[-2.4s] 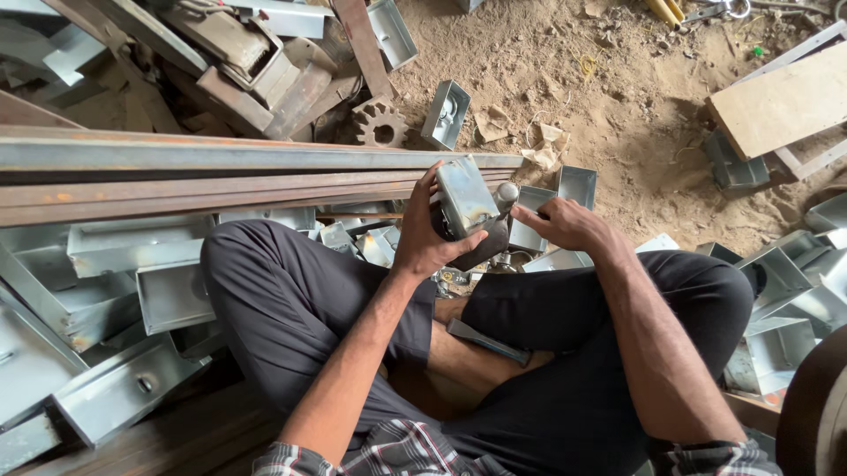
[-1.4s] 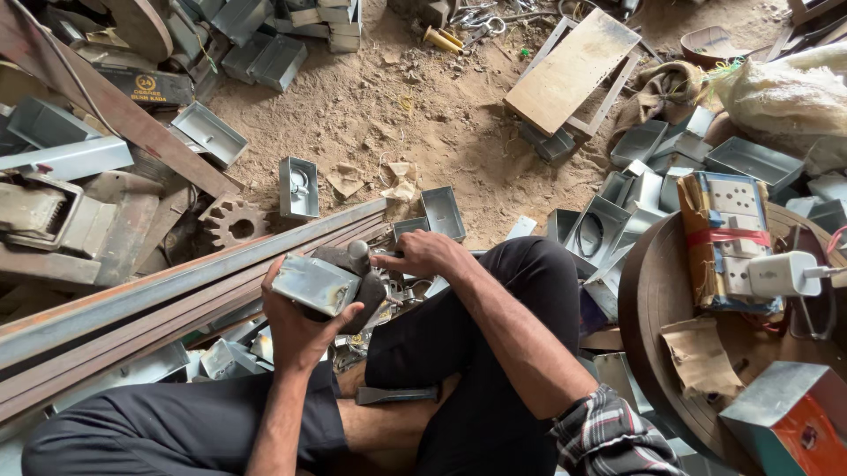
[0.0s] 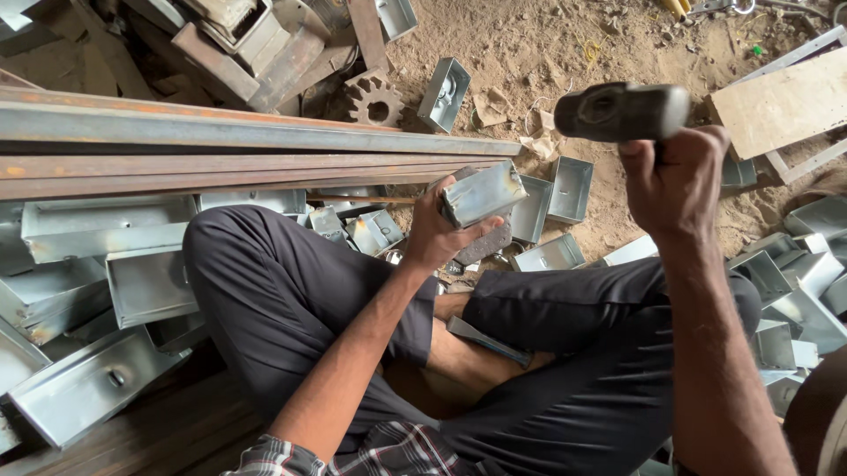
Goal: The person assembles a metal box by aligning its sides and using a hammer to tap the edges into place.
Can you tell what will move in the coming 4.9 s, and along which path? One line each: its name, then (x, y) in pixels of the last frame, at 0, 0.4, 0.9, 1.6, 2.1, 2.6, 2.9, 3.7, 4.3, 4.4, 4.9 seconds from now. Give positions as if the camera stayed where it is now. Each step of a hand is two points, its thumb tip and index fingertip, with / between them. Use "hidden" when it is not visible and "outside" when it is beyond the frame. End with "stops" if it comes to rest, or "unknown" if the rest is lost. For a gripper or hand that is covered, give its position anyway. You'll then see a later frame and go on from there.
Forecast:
galvanized sheet-metal box: (483, 194) (488, 193) (482, 193) (468, 190) (408, 171) (394, 173) stops
steel-handled hammer: (658, 135) (612, 158) (587, 178) (605, 170) (598, 162) (594, 206) (604, 196) (607, 186) (577, 235) (555, 246) (574, 227)
left hand: (502, 223)/(478, 193) (503, 221)/(477, 195) (500, 220)/(477, 185) (488, 219)/(466, 193) (418, 177)/(387, 165) (394, 172)/(369, 167) stops
right hand: (639, 140)/(647, 180) (581, 161)/(599, 166) (556, 173)/(576, 188) (575, 155)/(590, 178) (574, 161)/(590, 158) (558, 195)/(575, 220) (574, 184)/(572, 195) (608, 159)/(597, 153) (578, 227)/(578, 223) (552, 228)/(547, 221) (576, 212)/(579, 197)

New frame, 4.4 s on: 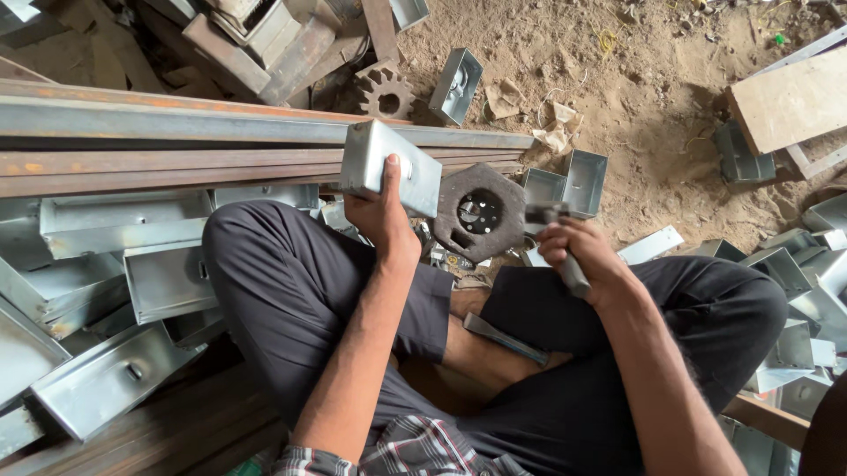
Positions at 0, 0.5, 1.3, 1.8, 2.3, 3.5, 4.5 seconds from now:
steel-handled hammer: (559, 247) (579, 229) (536, 256) (534, 257) (545, 259) (513, 287) (571, 242)
right hand: (556, 229)/(551, 221) (582, 214)/(585, 198) (535, 243)/(536, 237) (538, 246)/(535, 245) (546, 247)/(544, 247) (523, 271)/(511, 266) (549, 284)/(540, 284)

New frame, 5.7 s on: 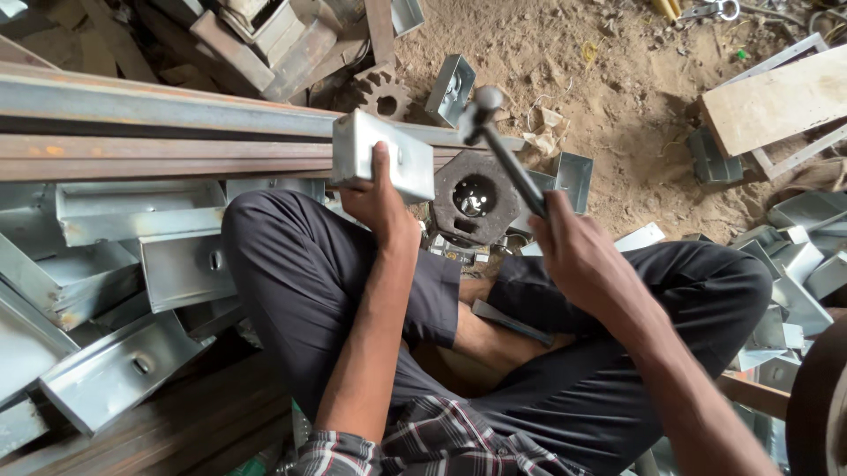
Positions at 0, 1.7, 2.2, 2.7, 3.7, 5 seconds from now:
galvanized sheet-metal box: (383, 156) (398, 162) (401, 172) (402, 169) (403, 169) (459, 177)
steel-handled hammer: (507, 159) (513, 246) stops
left hand: (380, 147)/(358, 149) (408, 158)/(391, 160) (406, 166)/(391, 166) (406, 165)/(390, 163) (405, 163)/(388, 162) (477, 207)/(445, 179)

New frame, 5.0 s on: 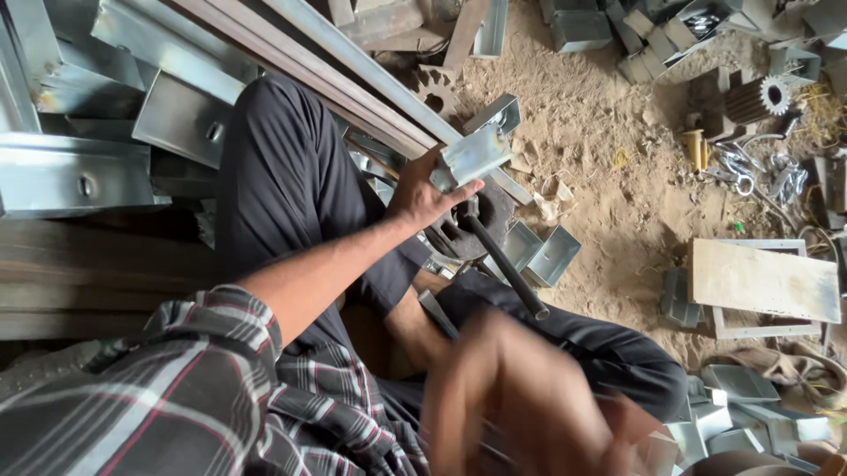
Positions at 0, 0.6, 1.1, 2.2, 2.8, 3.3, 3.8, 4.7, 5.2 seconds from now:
galvanized sheet-metal box: (474, 155) (463, 142) (459, 141) (475, 152) (479, 150) (475, 151) (470, 153) (454, 133) (499, 185)
steel-handled hammer: (498, 255) (497, 241) (496, 240) (481, 243) (492, 236) (487, 240) (485, 239) (506, 217) (575, 272)
left hand: (477, 188)/(460, 154) (470, 172)/(443, 150) (467, 171)/(439, 144) (476, 184)/(452, 165) (478, 183)/(453, 167) (478, 187)/(457, 156) (474, 189)/(450, 156) (466, 169)/(441, 136) (489, 218)/(482, 166)
right hand: (543, 275)/(531, 267) (502, 264)/(509, 243) (509, 271)/(508, 249) (482, 275)/(488, 240) (495, 271)/(499, 239) (492, 266)/(496, 235) (491, 266)/(496, 236) (503, 266)/(517, 233) (532, 323)/(575, 297)

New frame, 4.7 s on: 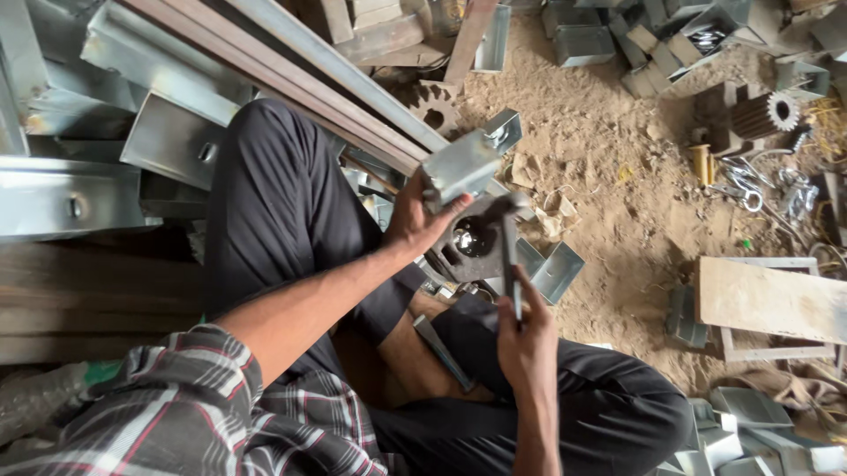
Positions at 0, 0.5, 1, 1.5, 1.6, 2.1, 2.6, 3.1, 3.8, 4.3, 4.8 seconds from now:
galvanized sheet-metal box: (462, 167) (505, 221) (505, 217) (503, 219) (504, 220) (503, 234) (505, 225) (507, 231) (481, 231) stops
steel-handled hammer: (510, 251) (578, 312) (576, 235) (580, 231) (546, 251) (607, 289) (579, 288) (562, 286) stops
left hand: (473, 204)/(449, 168) (494, 255)/(488, 200) (490, 254)/(479, 213) (489, 256)/(479, 210) (493, 255)/(483, 204) (504, 261)/(493, 230) (497, 252)/(484, 215) (498, 255)/(484, 213) (444, 166)/(429, 195) (444, 180)/(429, 204) (442, 182)/(429, 206)
right hand: (505, 303)/(521, 269) (533, 365)/(578, 340) (542, 326)/(582, 276) (550, 322)/(590, 266) (538, 330)/(573, 275) (564, 351)/(612, 328) (551, 346)/(590, 316) (541, 344)/(572, 309) stops

